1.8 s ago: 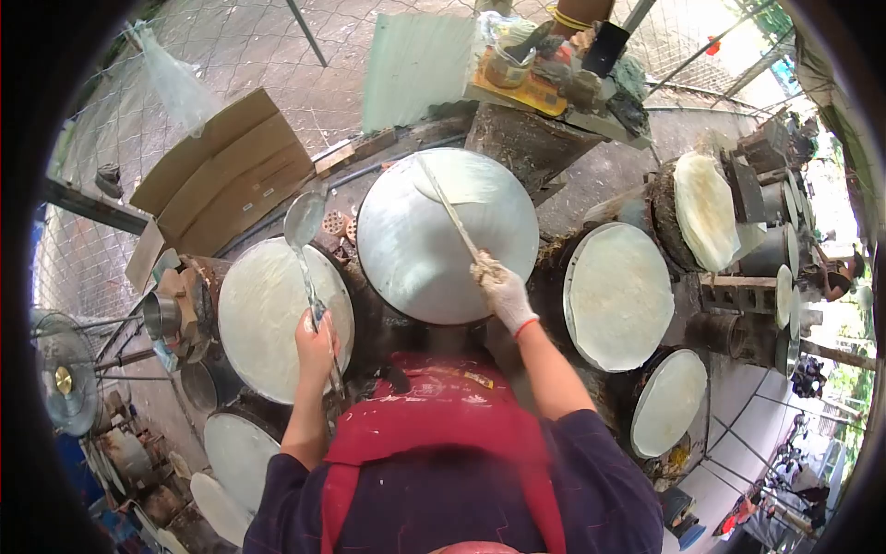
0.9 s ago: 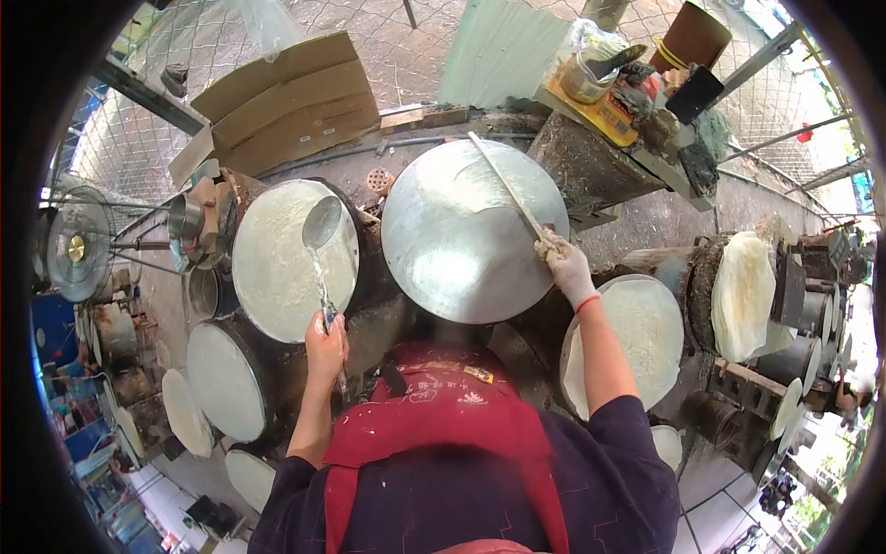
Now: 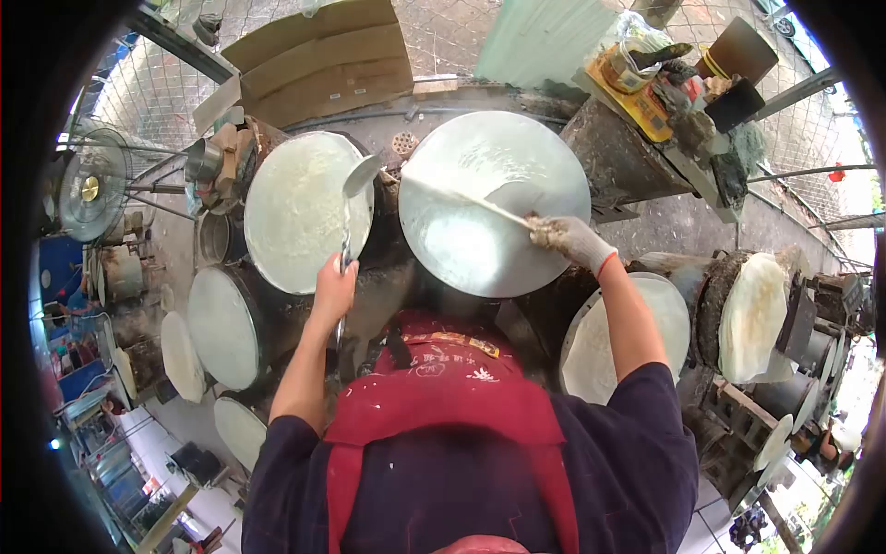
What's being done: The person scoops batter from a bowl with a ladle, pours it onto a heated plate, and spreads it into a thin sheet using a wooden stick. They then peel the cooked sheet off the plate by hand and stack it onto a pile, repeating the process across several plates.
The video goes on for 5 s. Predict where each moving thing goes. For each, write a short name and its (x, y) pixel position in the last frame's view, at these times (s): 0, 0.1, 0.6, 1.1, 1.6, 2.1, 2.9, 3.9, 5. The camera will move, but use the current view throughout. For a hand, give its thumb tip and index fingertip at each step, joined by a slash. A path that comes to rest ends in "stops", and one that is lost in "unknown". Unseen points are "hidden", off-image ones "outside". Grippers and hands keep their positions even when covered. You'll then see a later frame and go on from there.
metal ladle: (346, 233) (361, 226) (388, 274) (298, 250) (276, 281) (320, 308) (319, 334) (389, 293) (390, 244)
long wooden spreading stick: (473, 202) (480, 226) (487, 257) (394, 209) (416, 252) (512, 271) (564, 148) (541, 257) (490, 305)
left hand: (354, 263)/(348, 270) (365, 251)/(356, 253) (369, 314)/(360, 312) (300, 298)/(303, 300) (284, 317)/(290, 321) (333, 348)/(339, 350) (337, 363)/(340, 369) (401, 316)/(401, 324) (372, 242)/(369, 252)
right hand: (539, 238)/(531, 227) (549, 257)/(544, 245) (542, 287)/(535, 273) (385, 265)/(387, 272) (425, 306)/(438, 309) (520, 321)/(525, 328) (582, 195)/(596, 186) (553, 315)/(548, 303) (480, 348)/(474, 346)

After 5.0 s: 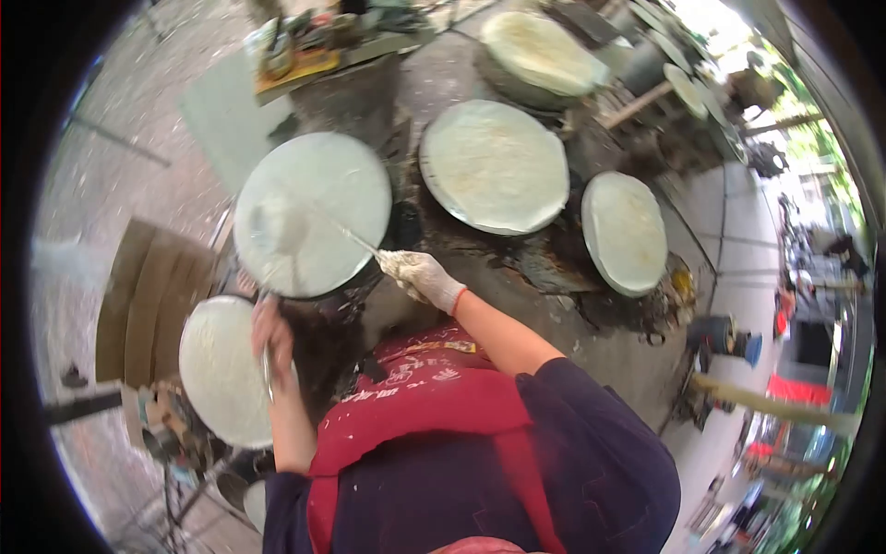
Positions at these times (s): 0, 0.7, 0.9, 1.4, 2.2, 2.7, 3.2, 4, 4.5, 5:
metal ladle: (266, 291) (387, 210) (388, 199) (447, 149) (576, 186) (493, 207) (475, 201) (412, 291) (453, 339) (512, 478)
long wooden spreading stick: (353, 238) (582, 149) (592, 134) (724, 181) (700, 252) (581, 175) (679, 137) outside (607, 60) (601, 73)
thin round cooked sheet: (494, 166) (494, 167) (497, 166) (629, 185) (638, 229) (634, 228) (698, 217) (559, 14) (535, 53) (536, 53)
thin round cooked sheet: (626, 233) (626, 233) (626, 233) (626, 233) hidden hidden (697, 224) (555, 18) hidden hidden
left hand: (258, 304)/(261, 309) (369, 243)/(396, 234) (370, 226)/(396, 219) (431, 159)/(447, 164) (568, 202)/(582, 207) (483, 225)/(499, 227) (466, 222)/(482, 223) (417, 319)/(433, 301) (469, 372)/(477, 350) (534, 486)/(540, 471)
right hand: (387, 267)/(385, 273) (560, 192)/(566, 186) (566, 177)/(572, 174) (681, 212)/(684, 207) (675, 274)/(682, 280) (600, 223)/(613, 208) (713, 199)/(714, 189) (626, 11)/(628, 11) (586, 75)/(593, 73) (586, 99)/(595, 89)

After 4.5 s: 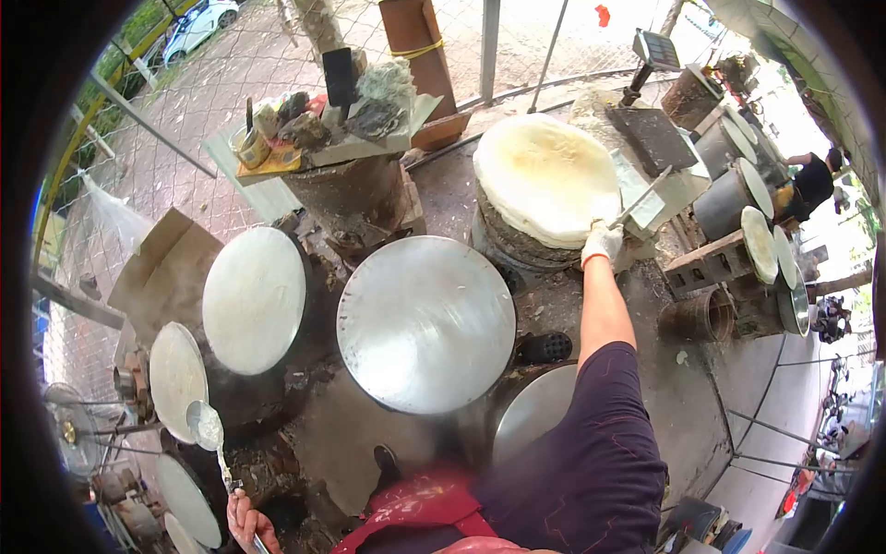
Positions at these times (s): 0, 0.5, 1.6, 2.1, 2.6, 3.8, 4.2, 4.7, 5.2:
metal ladle: (227, 476) outside outside outside hidden outside (617, 493) (557, 441) (500, 476)
long wooden spreading stick: (638, 201) (595, 229) outside outside outside (615, 533) (630, 481) (622, 478) (614, 451)
left hand: (226, 501)/(234, 494) outside outside outside unknown
right hand: (601, 221)/(615, 218) (563, 266)/(586, 251) outside outside outside outside (603, 528)/(616, 517) (597, 515)/(606, 509) (591, 500)/(592, 490)

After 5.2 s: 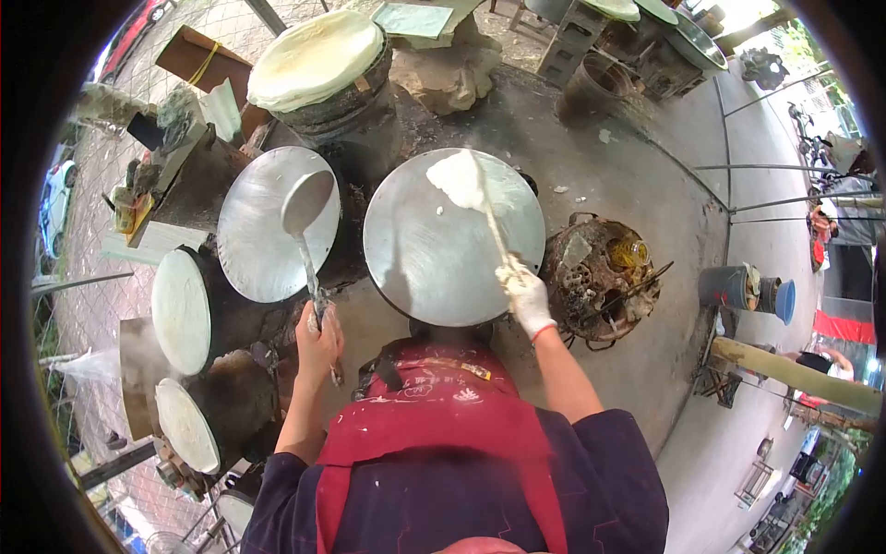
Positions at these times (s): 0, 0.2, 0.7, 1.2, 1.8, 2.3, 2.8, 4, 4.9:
metal ladle: (310, 273) (308, 287) (314, 316) (319, 341) (330, 331) (376, 315) (362, 348) (340, 418) (359, 402)
long wooden spreading stick: (490, 211) (500, 215) (471, 198) (456, 236) (444, 215) (459, 254) (450, 293) (505, 260) (546, 251)
left hand: (331, 308)/(334, 310) (326, 319)/(330, 324) (336, 342)/(339, 347) (344, 364)/(349, 369) (346, 349)/(347, 356) (380, 348)/(369, 348) (371, 390)/(372, 389) (361, 429)/(367, 429) (384, 416)/(389, 418)
right hand: (506, 275)/(504, 265) (528, 264)/(527, 247) (518, 246)/(510, 236) (503, 257)/(492, 249) (510, 230)/(497, 223) (514, 263)/(502, 253) (454, 345)/(449, 350) (532, 308)/(538, 312) (549, 299)/(549, 283)

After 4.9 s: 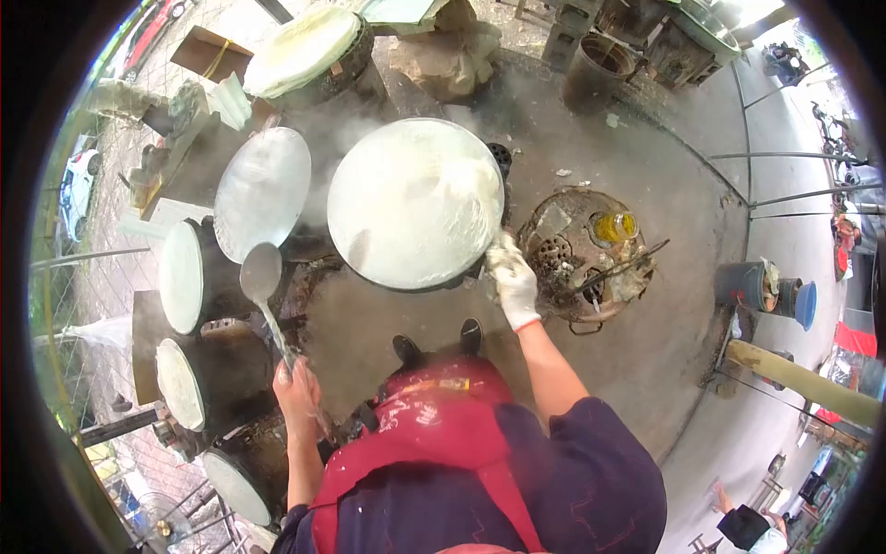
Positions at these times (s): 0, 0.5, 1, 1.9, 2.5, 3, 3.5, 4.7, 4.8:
metal ladle: (278, 339) (303, 313) (379, 207) (249, 224) (231, 178) (176, 236) (170, 272) (180, 294) (186, 296)
long wooden spreading stick: (491, 208) (458, 228) (484, 260) (432, 244) (264, 181) (279, 166) (240, 177) (235, 209) (241, 193)
left hand: (299, 356)/(306, 361) (321, 335)/(326, 342) (389, 217)/(386, 225) (243, 234)/(248, 237) (238, 186)/(238, 192) (181, 251)/(182, 254) (177, 284)/(176, 290) (188, 306)/(189, 309) (193, 307)/(194, 311)
right hand: (495, 260)/(497, 243) (486, 279)/(480, 273) (481, 305)/(480, 296) (447, 296)/(450, 279) (273, 222)/(285, 212) (288, 208)/(288, 203) (258, 207)/(260, 203) (263, 200)/(265, 201) (264, 183)/(264, 181)

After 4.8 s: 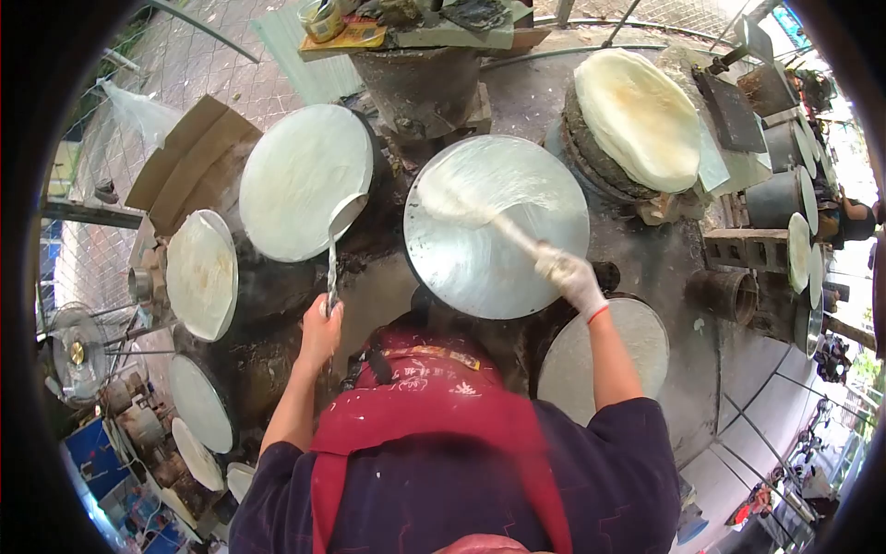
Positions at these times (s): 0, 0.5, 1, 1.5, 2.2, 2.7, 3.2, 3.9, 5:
metal ladle: (332, 274) (387, 226) (400, 320) (272, 287) (299, 339) (321, 343) (296, 360) (320, 333) (457, 321)
long wooden spreading stick: (501, 224) (512, 197) (516, 288) (473, 261) (508, 294) (554, 244) (554, 242) (555, 293) (498, 295)
left hand: (339, 304)/(337, 310) (379, 259)/(367, 256) (381, 345)/(374, 340) (276, 324)/(278, 328) (315, 363)/(320, 367) (340, 371)/(342, 375) (317, 386)/(318, 391) (338, 363)/(341, 363) (465, 321)/(460, 322)
right hand: (547, 267)/(542, 253) (558, 259)/(553, 245) (513, 357)/(505, 345) (441, 312)/(435, 318) (501, 349)/(505, 353) (551, 307)/(568, 298) (550, 295)/(562, 275) (551, 345)/(547, 339) (487, 363)/(482, 355)

